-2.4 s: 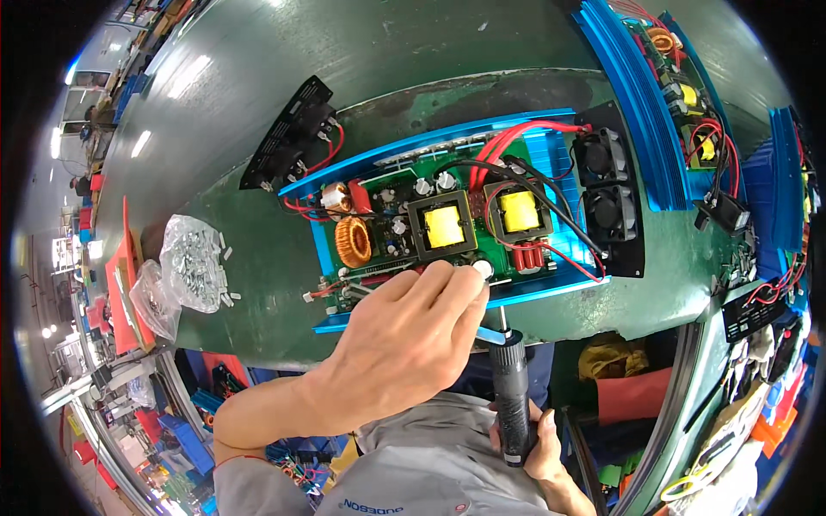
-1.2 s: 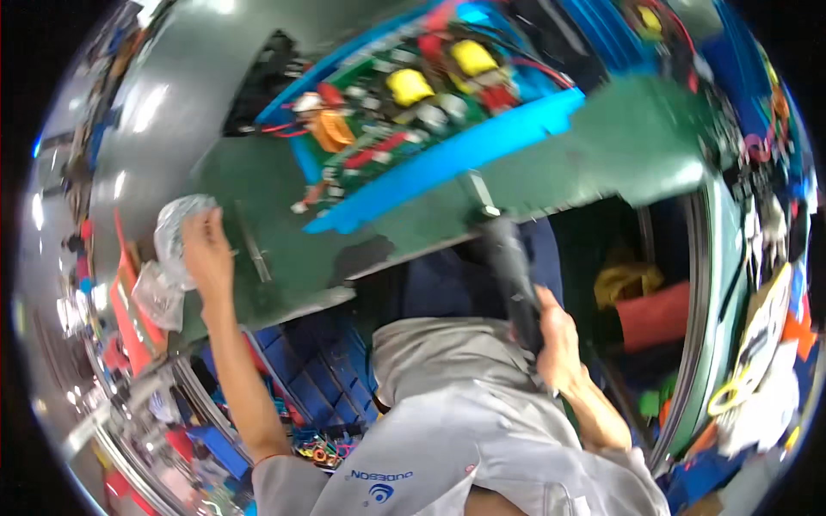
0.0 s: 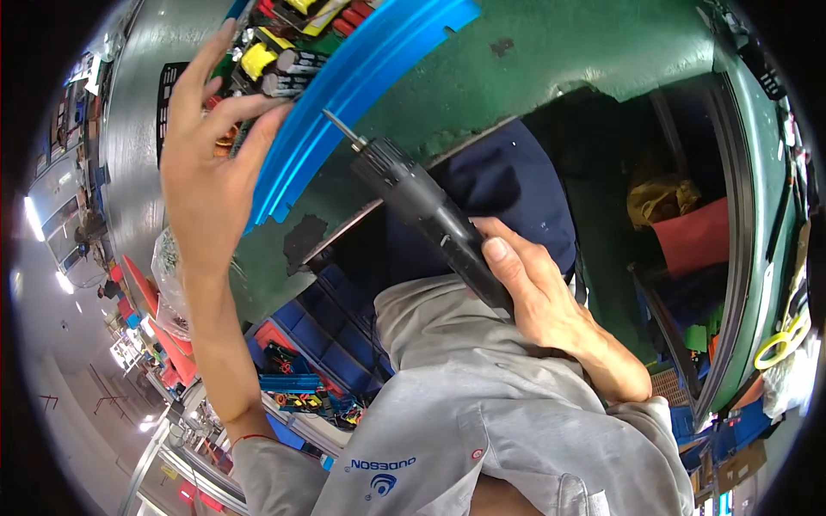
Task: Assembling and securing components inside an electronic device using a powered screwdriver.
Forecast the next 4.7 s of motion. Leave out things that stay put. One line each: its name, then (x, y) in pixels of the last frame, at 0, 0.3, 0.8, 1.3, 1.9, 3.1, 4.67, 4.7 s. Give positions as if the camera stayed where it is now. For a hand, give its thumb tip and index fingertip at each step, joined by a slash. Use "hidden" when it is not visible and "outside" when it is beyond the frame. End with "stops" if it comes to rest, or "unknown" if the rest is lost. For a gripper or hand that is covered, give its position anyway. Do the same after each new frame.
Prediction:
black electric screwdriver: (432, 219) (440, 232) (441, 213) (431, 224) (429, 222) (437, 229) (493, 239) (496, 239)
blue inverter with open circuit board: (310, 71) (323, 72) (315, 85) (301, 86) (298, 87) (311, 80) (304, 72) (305, 73)
left hand: (273, 113)/(273, 99) (282, 124)/(274, 113) (269, 114)/(277, 98) (274, 120)/(281, 100) (271, 120)/(282, 101) (275, 125)/(279, 106) (321, 186)/(309, 142) (323, 183)/(310, 142)
right hand: (489, 241)/(459, 236) (490, 265)/(465, 245) (486, 265)/(481, 221) (484, 262)/(467, 231) (495, 250)/(463, 234) (499, 246)/(459, 245) (552, 223)/(481, 273) (553, 224)/(483, 273)

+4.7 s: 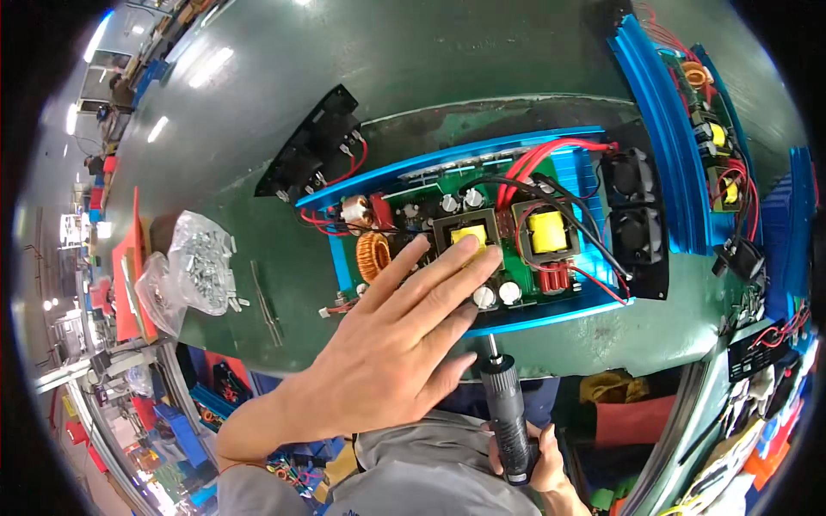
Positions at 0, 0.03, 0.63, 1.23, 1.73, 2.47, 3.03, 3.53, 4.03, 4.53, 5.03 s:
black electric screwdriver: (506, 413) (507, 413) (514, 415) (531, 396) (462, 392) (454, 409) (470, 413) (476, 419) (516, 409) (474, 398) (439, 399)
left hand: (448, 360)/(460, 328) (449, 358)/(460, 327) (460, 338)/(476, 309) (238, 240)/(231, 233) (234, 245)/(241, 225) (403, 278)/(413, 267) (411, 323)/(423, 309) (407, 350)/(425, 321) (349, 316)/(338, 291) (233, 290)/(230, 282) (341, 296)/(353, 270)
right hand: (555, 423)/(480, 426) (555, 423)/(481, 427) (548, 427)/(485, 433) (550, 421)/(516, 409) (490, 430)/(475, 401) (492, 433)/(452, 427) (510, 426)/(443, 425) (503, 438)/(456, 433) (537, 435)/(507, 410) (501, 429)/(479, 411) (468, 432)/(458, 403)

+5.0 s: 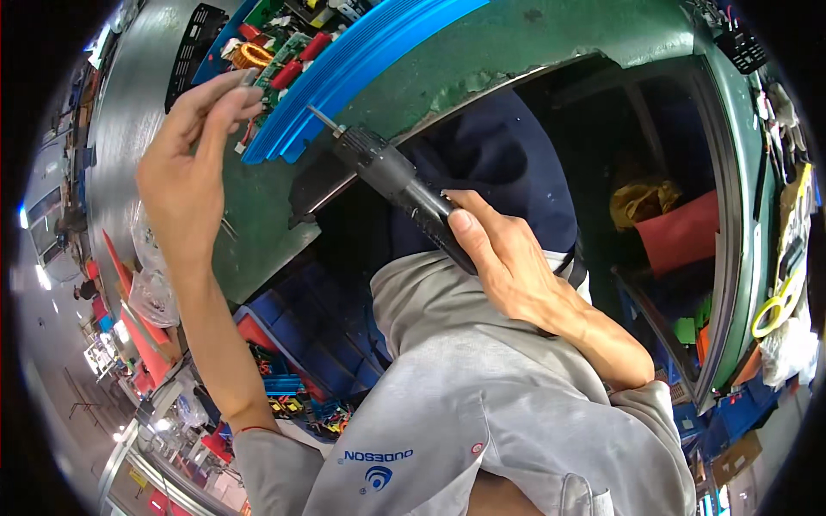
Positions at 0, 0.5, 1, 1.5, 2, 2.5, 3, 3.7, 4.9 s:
black electric screwdriver: (407, 191) (408, 197) (435, 216) (446, 215) (496, 193) (522, 179) (619, 166) outside hidden
blue inverter with open circuit board: (323, 45) (323, 45) (323, 45) (323, 45) outside (120, 111) stops
blue inverter with open circuit board: hidden hidden hidden hidden hidden hidden outside (285, 30) (298, 44)
left hand: (222, 96)/(232, 77) (264, 96)/(268, 84) (283, 118)/(289, 105) (324, 141)/(294, 102) (283, 49)/(251, 54) unknown
right hand: (458, 210)/(443, 201) (463, 190)/(414, 233) (486, 203)/(436, 268) (492, 203)/(439, 256) (548, 218)/(514, 223) (567, 210)/(530, 214) (659, 212)/(585, 186) outside (373, 89)/(326, 77)

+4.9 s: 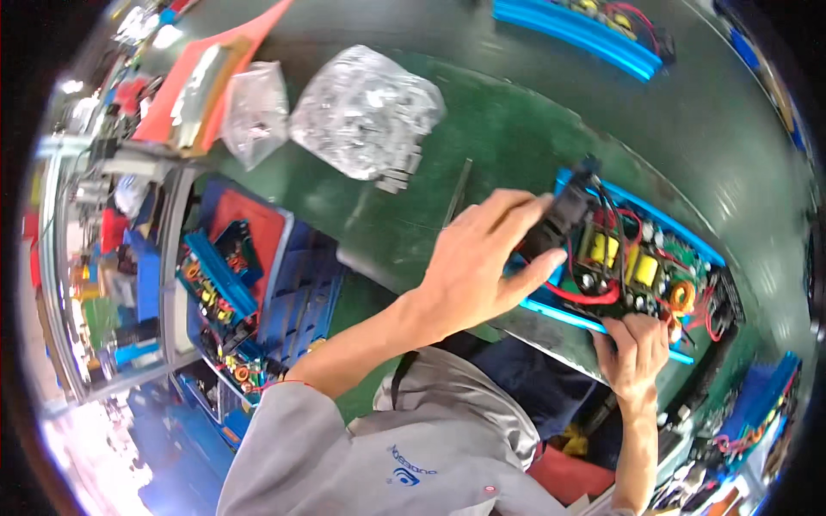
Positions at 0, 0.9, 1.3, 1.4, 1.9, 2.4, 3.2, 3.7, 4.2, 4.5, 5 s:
black electric screwdriver: hidden hidden (708, 369) (708, 369) (708, 369) (708, 369) (553, 390) (564, 387) (549, 394) (558, 414) (559, 415)
metal tweezers: (458, 193) (370, 232) (405, 234) (396, 234) (539, 288) (572, 315) (608, 288) (600, 282) (595, 306) (600, 330) (598, 339)
small metal clamp plate: hidden hidden hidden (414, 129) (600, 329) (614, 341) (616, 298) (608, 292) (619, 315) (624, 330) (633, 334)
left hand: (539, 253)/(537, 202) (404, 242)/(399, 223) (406, 237)/(413, 232) (398, 238)/(402, 226) (544, 302)/(547, 272) (575, 324)/(573, 310) (612, 293)/(621, 278) (606, 290)/(613, 272) (594, 311)/(606, 307) (596, 324)/(617, 319) (597, 331)/(617, 329)
right hand: (594, 330)/(607, 320) (421, 125)/(413, 112) (417, 135)/(407, 122) (434, 153)/(426, 135) (612, 335)/(604, 318) (678, 382)/(696, 374) (524, 428)/(546, 407) (563, 424)/(550, 399) (565, 421)/(519, 407) (573, 434)/(526, 422) (562, 450)/(514, 427)

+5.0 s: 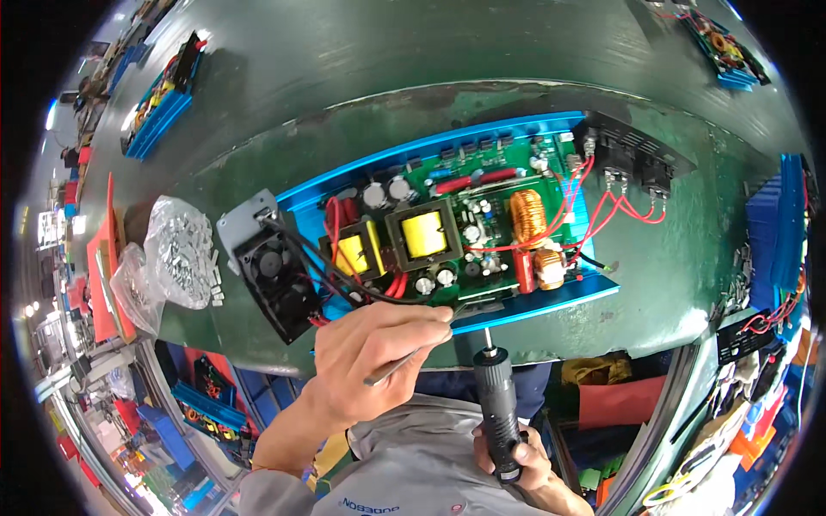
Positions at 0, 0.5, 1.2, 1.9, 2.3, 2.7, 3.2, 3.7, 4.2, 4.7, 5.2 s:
black electric screwdriver: (498, 410) (477, 408) (474, 402) (473, 411) (473, 411) (478, 402) (463, 411) (468, 410) (492, 405) (492, 410) (624, 387)
blue inverter with open circuit board: (441, 230) (441, 230) (416, 245) (419, 255) (435, 244) (435, 244) (439, 235) (438, 240) (443, 231) stops
metal tweezers: (410, 352) (400, 483) hidden hidden hidden hidden hidden hidden hidden hidden (331, 369)
left hand: (434, 328)/(433, 326) (470, 388)/(472, 371) (277, 326)/(259, 304) (277, 328)/(261, 287) (265, 342)/(238, 318) (493, 169)/(494, 119) (538, 140)/(540, 124) (540, 136)/(544, 118) (501, 212)/(519, 174) (445, 340)/(468, 307) (348, 304)/(344, 286)
right hand: (519, 447)/(470, 432) (485, 451)/(464, 429) (477, 449)/(471, 409) (477, 453)/(468, 424) (477, 453)/(469, 429) (475, 452)/(470, 433) (467, 454)/(462, 430) (462, 460)/(460, 439) (499, 444)/(468, 424) (529, 425)/(470, 423) (609, 419)/(591, 395)

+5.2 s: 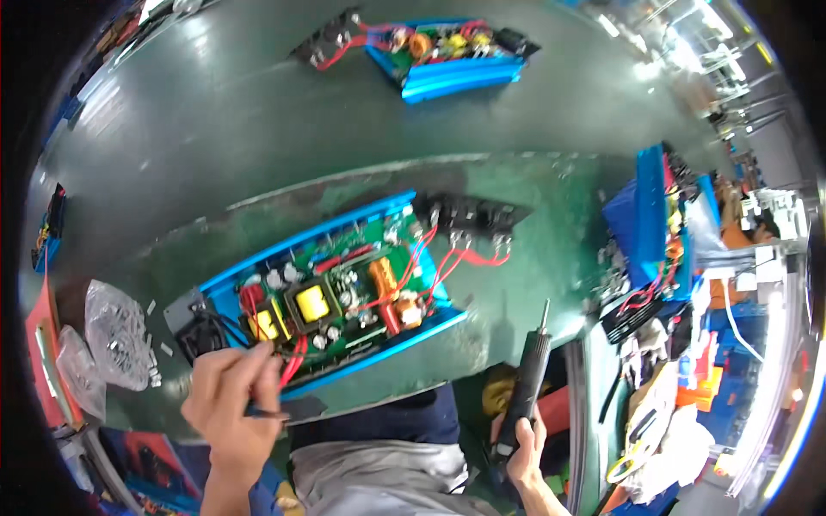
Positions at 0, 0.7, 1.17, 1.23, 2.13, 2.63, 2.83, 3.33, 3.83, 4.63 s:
black electric screwdriver: (524, 391) (537, 283) (537, 283) (537, 283) (537, 283) (537, 283) (537, 283) (537, 283) (537, 283) hidden
blue inverter with open circuit board: (336, 294) (336, 294) (336, 294) (336, 294) (336, 294) (336, 294) (331, 301) (331, 302) (324, 298) (317, 307)
blue inverter with open circuit board: (449, 58) (425, 48) (476, 74) (497, 86) (535, 167) (539, 171) (549, 170) (533, 168) stops
metal tweezers: (265, 414) hidden hidden hidden hidden hidden (200, 363) (200, 363) (200, 363) (178, 388)
left hand: (268, 364)/(263, 349) (208, 364)/(200, 354) (213, 371)/(204, 359) (214, 370)/(205, 357) (218, 362)/(204, 351) (188, 359)/(175, 338) (245, 367)/(222, 346) (254, 333)/(240, 284) (248, 329)/(197, 284) (177, 414)/(172, 409)
right hand: (519, 420)/(499, 407) (492, 79)/(488, 58) (506, 126)/(517, 104) (518, 138)/(531, 117) (578, 143)/(584, 142) (576, 163)/(581, 166) (586, 171)/(595, 165) (393, 364)/(370, 353) (345, 356)/(345, 339) (169, 337)/(168, 325)

